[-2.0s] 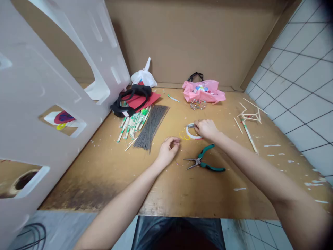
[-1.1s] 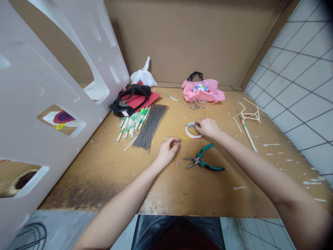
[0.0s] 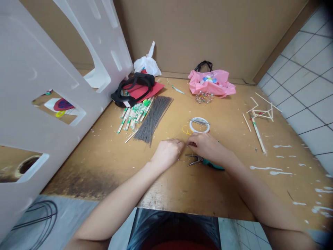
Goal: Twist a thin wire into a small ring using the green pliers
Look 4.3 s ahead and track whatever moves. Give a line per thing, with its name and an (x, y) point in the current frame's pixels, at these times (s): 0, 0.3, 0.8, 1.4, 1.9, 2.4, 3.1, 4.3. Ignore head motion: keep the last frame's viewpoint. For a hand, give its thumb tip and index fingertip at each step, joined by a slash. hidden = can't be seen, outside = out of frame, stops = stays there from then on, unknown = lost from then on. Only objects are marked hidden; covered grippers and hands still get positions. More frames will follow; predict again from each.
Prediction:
left hand: (182, 147)/(182, 147) (182, 146)/(182, 146) (185, 146)/(185, 149) (187, 139)/(184, 141) (187, 137)/(183, 140) (189, 142)/(185, 141) stops
right hand: (192, 145)/(189, 148) (193, 144)/(191, 149) (191, 145)/(190, 149) (187, 143)/(190, 141) (187, 143)/(190, 142) (187, 144)/(190, 146) (204, 157)/(198, 142) (219, 167)/(212, 153)

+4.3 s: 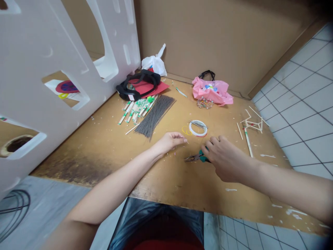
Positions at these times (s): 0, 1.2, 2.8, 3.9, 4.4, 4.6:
green-handled pliers: (201, 157) (214, 146) hidden (206, 146) stops
left hand: (189, 140)/(185, 142) (190, 144)/(186, 145) (189, 142)/(183, 146) (188, 141)/(181, 146) stops
right hand: (214, 165)/(209, 152) (223, 147)/(219, 140) unknown

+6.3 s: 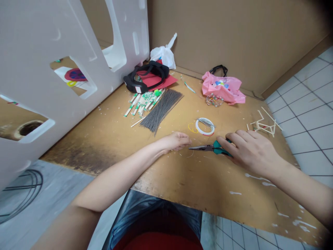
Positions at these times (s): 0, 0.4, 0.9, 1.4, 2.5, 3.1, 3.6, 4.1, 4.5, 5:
green-handled pliers: (213, 148) (213, 148) (213, 147) (212, 151) (231, 144) stops
thin wire with pink beads: (186, 151) (186, 151) (186, 151) (189, 151) (199, 151) (197, 151) (196, 151) (199, 151) (200, 149) (201, 149)
left hand: (194, 142)/(186, 145) (194, 142)/(186, 144) (194, 141)/(186, 145) (192, 140)/(188, 145) (198, 152)/(193, 154) (185, 142)/(186, 139) (192, 143)/(193, 143) (195, 145)/(196, 143) (196, 145)/(198, 139) (199, 149)/(198, 148)
right hand: (226, 145)/(221, 141) (225, 145)/(222, 142) (225, 146)/(221, 142) (222, 160)/(215, 151) (203, 151)/(199, 152) (209, 147)/(205, 147) (214, 144)/(210, 143) (206, 151)/(204, 154) stops

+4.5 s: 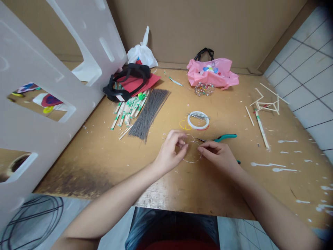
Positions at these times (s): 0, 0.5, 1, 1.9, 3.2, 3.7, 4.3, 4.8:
left hand: (186, 146)/(187, 139) (190, 149)/(190, 148) (189, 143)/(187, 149) (190, 146)/(189, 151) (184, 136)/(182, 139) (185, 137)/(183, 140) (185, 137)/(183, 140) (193, 145)/(190, 147)
right hand: (199, 148)/(198, 152) (199, 151)/(198, 154) (204, 147)/(200, 144) (203, 153)/(196, 150) (192, 162)/(191, 159) (188, 161)/(188, 161) (198, 151)/(198, 153) (198, 147)/(193, 148)

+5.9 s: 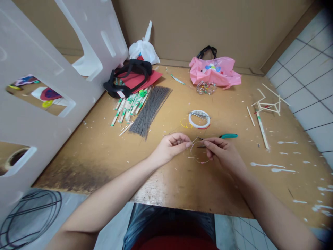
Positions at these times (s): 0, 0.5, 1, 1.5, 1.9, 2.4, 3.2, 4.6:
green-handled pliers: (220, 138) (220, 138) (220, 138) (220, 138) (220, 138) (220, 138) (220, 138) (221, 156)
thin wire with pink beads: (200, 151) (202, 152) (199, 152) (196, 151) (195, 152) (195, 152) (193, 153) (187, 163)
left hand: (193, 144)/(190, 144) (190, 148)/(190, 148) (192, 150)/(190, 149) (192, 144)/(189, 144) (191, 145)/(188, 147) (193, 145)/(190, 147) (188, 138)/(192, 140) (190, 145)/(194, 149)
right hand: (205, 142)/(201, 144) (206, 142)/(203, 144) (203, 144)/(200, 147) (200, 148)/(198, 152) (199, 149)/(198, 153) (200, 148)/(195, 148) (197, 149)/(192, 147) (233, 161)/(227, 147)

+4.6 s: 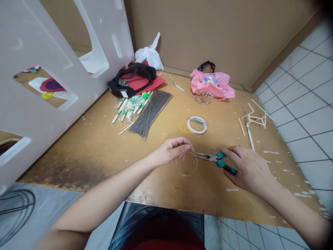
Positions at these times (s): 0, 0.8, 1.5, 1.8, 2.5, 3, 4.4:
green-handled pliers: (216, 159) (216, 159) (216, 165) (214, 164) (212, 153) (214, 154) (215, 157)
thin wire with pink beads: (187, 163) (185, 162) (186, 162) (185, 162) (191, 157) (192, 158) (194, 155)
left hand: (191, 146)/(193, 151) (192, 147)/(192, 152) (191, 148)/(192, 153) (189, 143)/(191, 149) (190, 148)/(191, 154) (190, 151)/(188, 158) (190, 141)/(191, 144)
right hand: (226, 165)/(221, 152) (224, 165)/(222, 152) (228, 174)/(220, 164) (225, 176)/(218, 172) (216, 175)/(204, 162) (217, 175)/(205, 161) (214, 174)/(203, 160)

